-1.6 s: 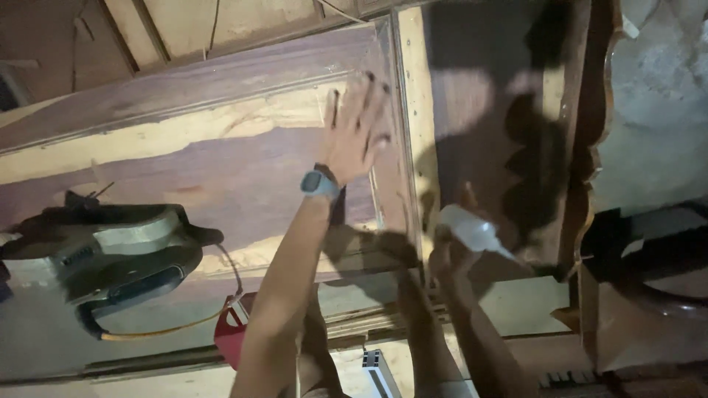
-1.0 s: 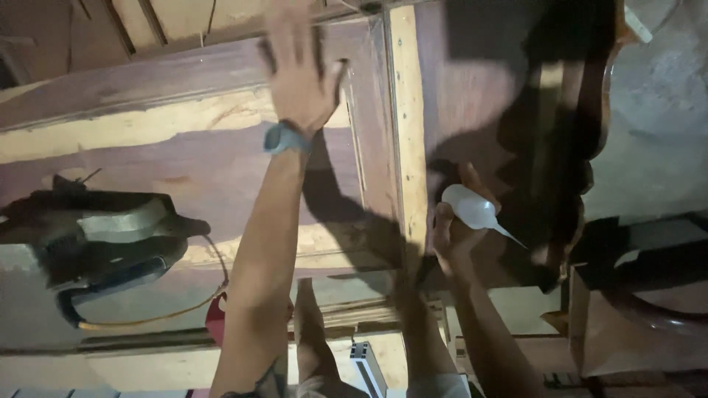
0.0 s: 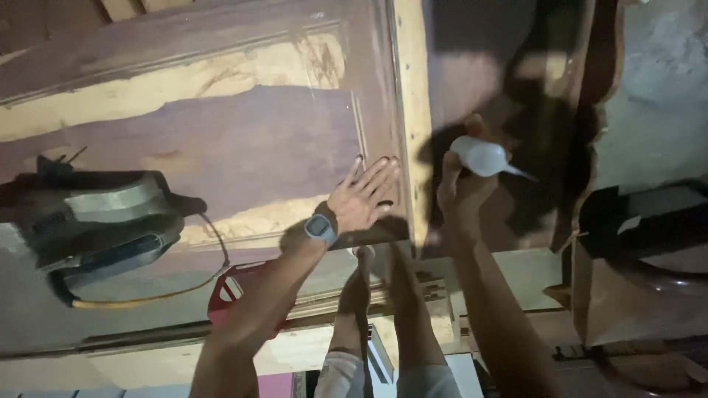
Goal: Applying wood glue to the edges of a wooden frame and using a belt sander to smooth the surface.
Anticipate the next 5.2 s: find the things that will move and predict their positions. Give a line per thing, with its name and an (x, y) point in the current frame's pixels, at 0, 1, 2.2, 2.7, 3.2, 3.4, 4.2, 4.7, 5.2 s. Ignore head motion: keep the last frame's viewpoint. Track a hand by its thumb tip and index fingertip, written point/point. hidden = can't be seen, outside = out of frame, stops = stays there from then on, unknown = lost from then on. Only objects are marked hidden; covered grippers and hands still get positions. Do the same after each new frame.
white plastic glue bottle with nozzle: (480, 156) (480, 144) (477, 144) (476, 144) (477, 144) (477, 142) (394, 149) (377, 116) (377, 110)
left hand: (391, 205)/(398, 169) (375, 84)/(339, 40) (376, 95)/(347, 51) (384, 92)/(368, 41) (377, 98)/(359, 45) (286, 73)/(236, 44) (280, 176)/(240, 157) stops
right hand: (455, 133)/(473, 133) (453, 145)/(487, 134) (450, 143)/(488, 134) (450, 143)/(487, 135) (452, 141)/(492, 130) (454, 140)/(492, 131) (387, 160)/(404, 150) (370, 115)/(375, 117) (368, 107)/(375, 106)

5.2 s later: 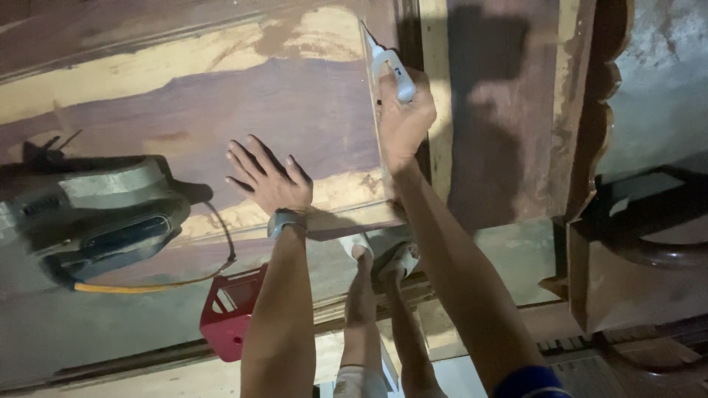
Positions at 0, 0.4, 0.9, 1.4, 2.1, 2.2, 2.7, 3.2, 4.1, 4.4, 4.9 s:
white plastic glue bottle with nozzle: (396, 75) (395, 69) (398, 73) (397, 76) (403, 88) (402, 89) (399, 85) (403, 98) (395, 27) (395, 12) (393, 11)
right hand: (388, 71)/(393, 73) (388, 66)/(393, 66) (390, 70)/(397, 74) (388, 70)/(396, 70) (393, 84)/(403, 87) (390, 84)/(399, 89) (387, 79)/(399, 81) (392, 93)/(399, 101) (384, 20)/(403, 41) (385, 8)/(402, 28) (384, 2)/(400, 29)

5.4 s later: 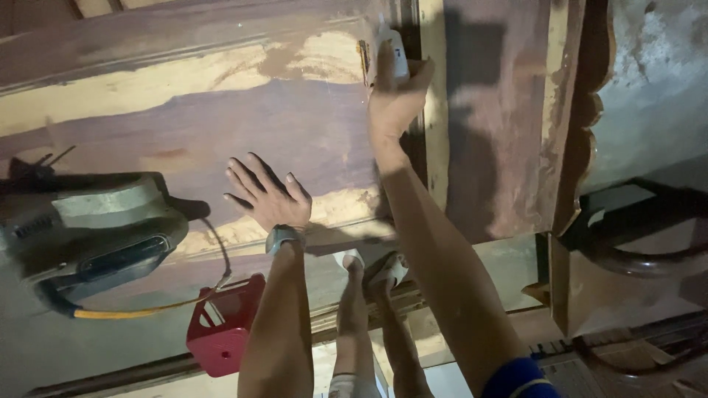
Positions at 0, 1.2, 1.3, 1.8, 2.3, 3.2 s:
white plastic glue bottle with nozzle: (393, 54) (392, 78) (394, 82) (393, 86) (394, 94) (397, 95)
right hand: (386, 46)/(399, 67) (385, 73)/(397, 84) (389, 78)/(400, 90) (385, 82)/(399, 95) (385, 90)/(401, 105) (389, 91)/(404, 106)

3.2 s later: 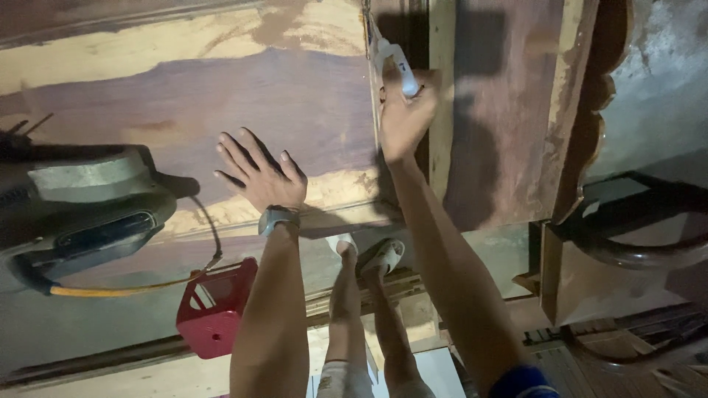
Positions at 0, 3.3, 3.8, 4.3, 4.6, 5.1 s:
white plastic glue bottle with nozzle: (399, 69) (489, 61) (475, 60) (509, 78) (512, 61) (491, 57)
left hand: (281, 151)/(240, 131) (18, 12)/outside (231, 90)/(238, 108) (289, 180)/(254, 152) outside outside
right hand: (391, 64)/(406, 82) (467, 61)/(476, 58) (500, 56)/(445, 35) (474, 74)/(496, 68) (488, 76)/(481, 57) (458, 53)/(454, 64)

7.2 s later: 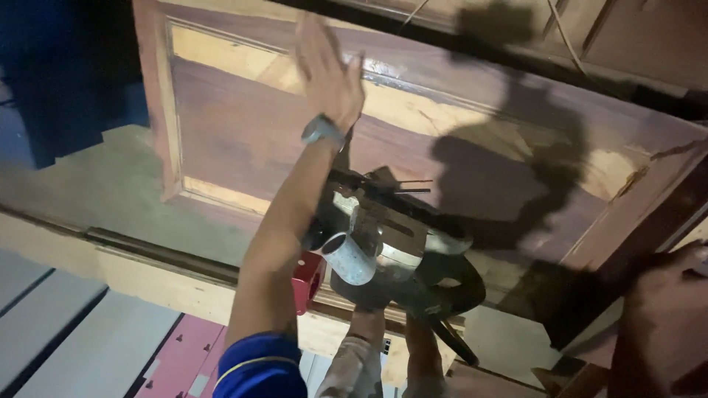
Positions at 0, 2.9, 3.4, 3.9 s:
left hand: (356, 57)/(314, 17) (326, 87)/(306, 49) (251, 149)/(214, 145) (256, 157)/(219, 150)

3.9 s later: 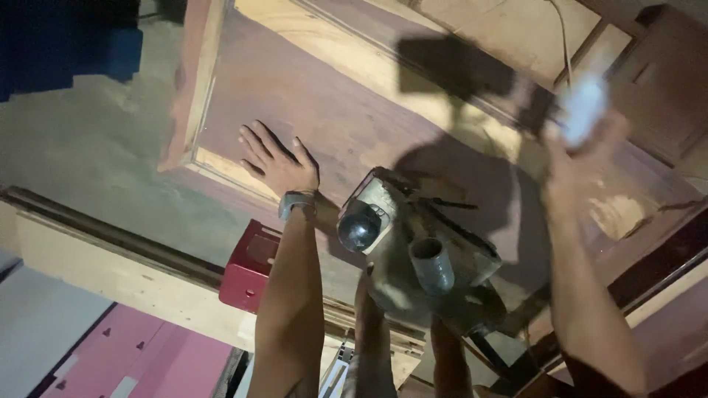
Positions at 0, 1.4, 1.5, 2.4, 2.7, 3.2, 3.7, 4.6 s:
white plastic glue bottle with nozzle: (583, 108) outside (378, 1) (386, 7) (392, 13) (409, 22) (423, 30) (452, 46)
right hand: (554, 136)/(601, 114) outside/(395, 4) outside/(398, 5) (384, 4)/(388, 10) (390, 6)/outside (408, 17)/(423, 19) (452, 12)/(436, 18) (515, 22)/(460, 23)

